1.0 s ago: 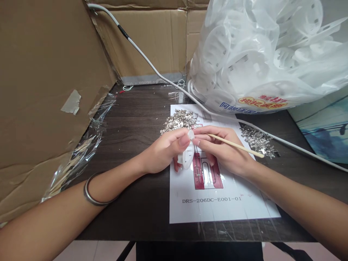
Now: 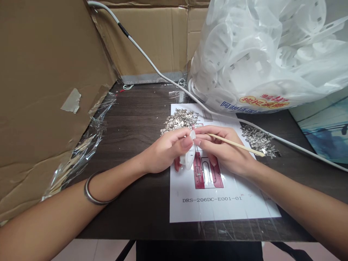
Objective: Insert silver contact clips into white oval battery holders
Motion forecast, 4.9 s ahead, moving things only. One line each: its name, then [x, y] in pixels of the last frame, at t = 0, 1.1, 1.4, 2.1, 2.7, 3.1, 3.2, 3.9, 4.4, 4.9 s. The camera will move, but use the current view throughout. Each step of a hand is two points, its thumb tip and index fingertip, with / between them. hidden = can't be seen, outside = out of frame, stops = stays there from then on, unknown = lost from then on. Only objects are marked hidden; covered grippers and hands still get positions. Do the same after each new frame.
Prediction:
white oval battery holder: [189, 151] [188, 147] [187, 148] [186, 143] [186, 143] [194, 133] [194, 132] [188, 131] [190, 133] [189, 135]
thin wooden stick: [235, 144] [231, 136] [232, 137] [254, 125] [288, 113] [248, 104] [250, 107] [246, 119] [238, 124] [235, 131]
silver contact clip: hidden hidden hidden hidden [240, 121] [196, 118] [196, 118] [195, 124] [194, 128] [191, 131]
left hand: [196, 135]/[190, 150] [197, 126]/[189, 145] [202, 129]/[188, 146] [190, 121]/[186, 145] [188, 120]/[186, 150] [183, 104]/[199, 141] [183, 104]/[198, 139] [176, 107]/[190, 141] [188, 109]/[190, 133] [177, 113]/[188, 148]
right hand: [191, 145]/[188, 136] [192, 134]/[200, 141] [187, 140]/[200, 143] [252, 135]/[246, 136] [242, 125]/[240, 126] [191, 117]/[200, 119] [192, 116]/[197, 118] [198, 124]/[198, 118] [193, 131]/[192, 130] [189, 136]/[189, 134]

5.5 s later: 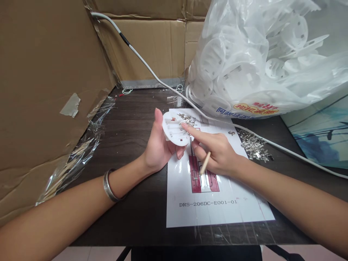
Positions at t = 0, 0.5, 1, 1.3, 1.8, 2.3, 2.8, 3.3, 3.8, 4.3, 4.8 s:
white oval battery holder: [176, 129] [178, 127] [179, 128] [178, 126] [175, 126] [179, 131] [183, 142] [183, 143] stops
thin wooden stick: [206, 160] [197, 162] [189, 165] [190, 166] [198, 167] [221, 156] [220, 134] [218, 134] [216, 137] stops
silver contact clip: [181, 127] [184, 125] [185, 124] [186, 124] [183, 126] [187, 128] [190, 142] stops
left hand: [159, 100]/[188, 134] [162, 96]/[184, 137] [166, 97]/[186, 136] [160, 97]/[186, 136] [156, 99]/[186, 133] [173, 106]/[187, 140] [176, 119]/[189, 145] [175, 119]/[191, 146] [174, 123]/[194, 145] [173, 123]/[191, 146] [180, 125]/[188, 145]
right hand: [197, 144]/[176, 127] [195, 146]/[182, 123] [194, 150]/[184, 123] [193, 150]/[185, 122] [196, 146]/[185, 128] [197, 141]/[188, 131] [190, 142]/[199, 152] [190, 142]/[200, 154] [190, 143]/[200, 159] [189, 144]/[199, 156] [189, 140]/[197, 157]

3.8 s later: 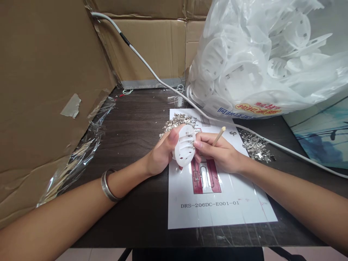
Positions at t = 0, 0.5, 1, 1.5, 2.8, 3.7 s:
left hand: [176, 124]/[196, 145] [175, 124]/[192, 146] [182, 126]/[190, 146] [180, 122]/[201, 145] [183, 124]/[194, 147] [184, 125]/[189, 149]
right hand: [192, 143]/[202, 159] [191, 145]/[201, 156] [190, 141]/[199, 158] [191, 142]/[200, 161] [190, 144]/[198, 160] [186, 150]/[199, 161]

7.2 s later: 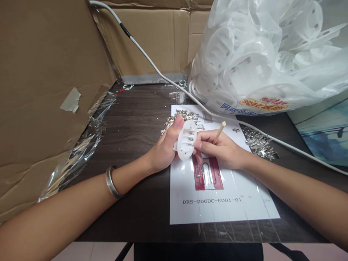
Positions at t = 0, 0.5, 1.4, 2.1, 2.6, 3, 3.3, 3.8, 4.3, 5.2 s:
white oval battery holder: hidden [188, 143] [186, 140] [185, 133] stops
thin wooden stick: [218, 134] [216, 132] [213, 129] [228, 127] stops
silver contact clip: [191, 144] [190, 147] [188, 145] [187, 136] stops
right hand: [187, 147]/[196, 156] [187, 153]/[195, 161] [185, 152]/[192, 161] [196, 128]/[199, 135] [192, 132]/[197, 136] [192, 130]/[195, 135] [191, 131]/[197, 136] [193, 129]/[197, 136] [191, 129]/[196, 135] [188, 133]/[193, 137]

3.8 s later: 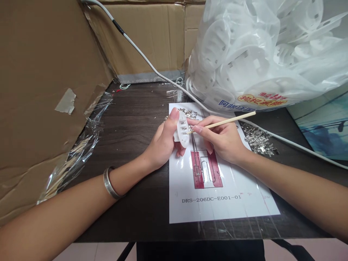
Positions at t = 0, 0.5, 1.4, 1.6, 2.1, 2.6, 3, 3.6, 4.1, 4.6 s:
thin wooden stick: [223, 123] [222, 123] [224, 124] [227, 124] [228, 123] [228, 123] [226, 125] [228, 123] stops
left hand: [177, 105]/[202, 128] [174, 104]/[198, 129] [181, 105]/[198, 130] [179, 106]/[188, 131] [178, 107]/[184, 140] [181, 108]/[193, 135] [179, 108]/[199, 130] [179, 110]/[201, 129] [179, 111]/[201, 124] [178, 112]/[201, 124]
right hand: [190, 127]/[195, 134] [188, 128]/[194, 134] [185, 132]/[190, 135] [187, 127]/[193, 134] [190, 122]/[197, 130] [190, 124]/[195, 131] [189, 127]/[193, 132] [193, 122]/[196, 130] stops

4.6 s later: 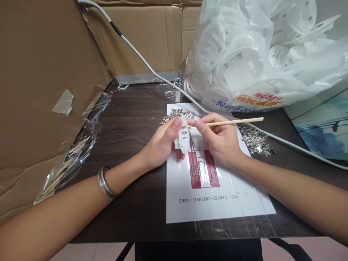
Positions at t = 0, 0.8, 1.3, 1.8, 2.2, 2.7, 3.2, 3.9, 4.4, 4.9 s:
white oval battery holder: [184, 136] [186, 136] [185, 136] [184, 136] [184, 137] [186, 138] [184, 134] [187, 127] [186, 129] [188, 130]
thin wooden stick: [226, 123] [227, 123] [227, 123] [225, 124] [225, 124] [229, 124] [224, 145] stops
left hand: [174, 113]/[198, 125] [180, 114]/[198, 127] [177, 113]/[198, 126] [179, 112]/[198, 127] [176, 113]/[196, 133] [179, 117]/[190, 136] [199, 150]/[177, 128] [185, 134]/[190, 116] [189, 137]/[190, 115] [186, 136]/[195, 120]
right hand: [190, 121]/[192, 129] [191, 121]/[192, 130] [190, 121]/[193, 131] [189, 123]/[192, 133] [187, 124]/[192, 135] [192, 121]/[194, 130] [187, 132]/[187, 134] [194, 132]/[185, 130] [191, 129]/[187, 139] [191, 132]/[186, 138]

